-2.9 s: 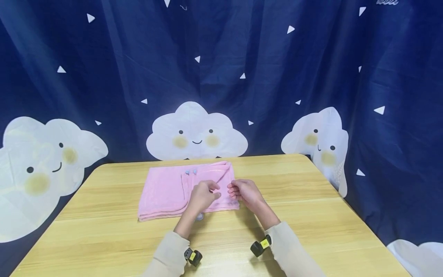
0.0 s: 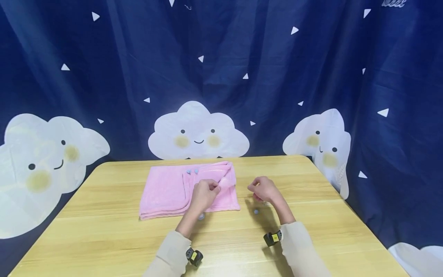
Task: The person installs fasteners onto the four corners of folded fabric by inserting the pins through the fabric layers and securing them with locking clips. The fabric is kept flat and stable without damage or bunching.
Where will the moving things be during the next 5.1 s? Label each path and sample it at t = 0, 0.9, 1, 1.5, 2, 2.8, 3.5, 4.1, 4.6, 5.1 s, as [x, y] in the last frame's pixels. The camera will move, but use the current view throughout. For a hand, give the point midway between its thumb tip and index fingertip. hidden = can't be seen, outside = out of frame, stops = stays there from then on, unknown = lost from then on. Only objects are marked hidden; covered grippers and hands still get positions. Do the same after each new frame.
small blue fastener pin: hidden hidden hidden [244, 191] [231, 190] [230, 191] [229, 192] hidden hidden hidden
left hand: [219, 188] [216, 187] [216, 187] [219, 187] [221, 188] [222, 190] [223, 192] [224, 192] [223, 192] [209, 194]
right hand: [249, 190] [264, 204] [264, 202] [241, 192] [229, 193] stops

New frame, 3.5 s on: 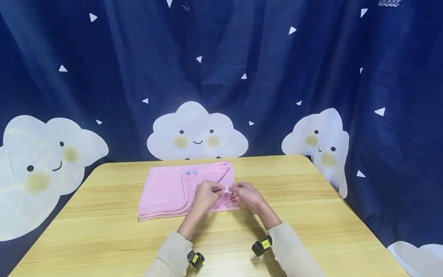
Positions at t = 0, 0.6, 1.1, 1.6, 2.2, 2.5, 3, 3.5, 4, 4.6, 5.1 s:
light blue fastener cap: [200, 217] [200, 217] [200, 217] [200, 217] [200, 218] [199, 217] [212, 188] [219, 184] [221, 182] stops
left hand: [222, 192] [223, 193] [222, 193] [208, 194] [200, 217] [199, 214] [216, 191] [218, 181] stops

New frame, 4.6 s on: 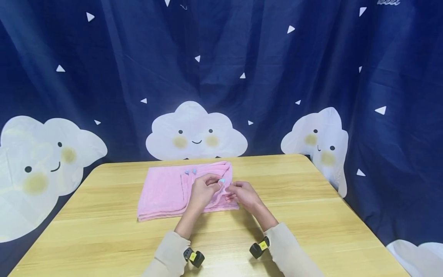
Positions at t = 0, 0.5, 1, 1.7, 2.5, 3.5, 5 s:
light blue fastener cap: [221, 181] [222, 181] [224, 182] [226, 183] [226, 185] [216, 180] [200, 172]
left hand: [221, 182] [220, 182] [221, 183] [222, 185] [222, 191] [213, 186] [219, 205]

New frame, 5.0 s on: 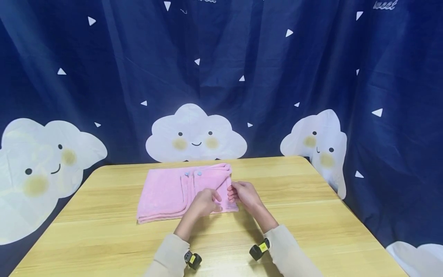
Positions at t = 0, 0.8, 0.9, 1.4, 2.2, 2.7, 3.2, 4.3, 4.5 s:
small blue fastener pin: hidden hidden hidden hidden [254, 213] [254, 213] [253, 213] [230, 194] [230, 194]
left hand: [219, 207] [212, 204] [211, 201] [214, 201] [221, 194] [214, 188] [213, 187] [220, 191] [220, 191]
right hand: [228, 188] [222, 195] [223, 197] [230, 194] [231, 190] [247, 206] [250, 210] [227, 196] [226, 197]

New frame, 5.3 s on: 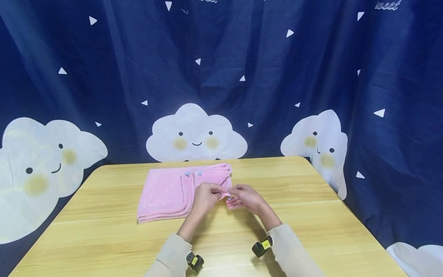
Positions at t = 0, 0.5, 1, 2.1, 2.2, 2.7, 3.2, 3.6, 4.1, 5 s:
light blue fastener cap: hidden hidden hidden [190, 222] [190, 222] [206, 193] [218, 187] [220, 187] [223, 187] [227, 191]
left hand: [222, 194] [224, 195] [222, 196] [190, 219] [190, 218] [210, 201] [219, 187] [219, 185] [222, 188] [225, 191]

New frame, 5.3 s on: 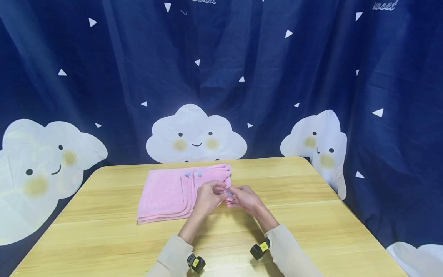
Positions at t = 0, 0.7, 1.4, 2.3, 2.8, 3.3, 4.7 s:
light blue fastener cap: [199, 175] [199, 175] [199, 175] [205, 184] [212, 188] [225, 195] [228, 200]
light blue fastener cap: [228, 192] [230, 200] [231, 205] stops
left hand: [225, 192] [219, 191] [199, 182] [204, 190] [213, 189] [222, 192] [194, 186]
right hand: [224, 193] [228, 199] [231, 205] [232, 196] [232, 194] [227, 193] [230, 197]

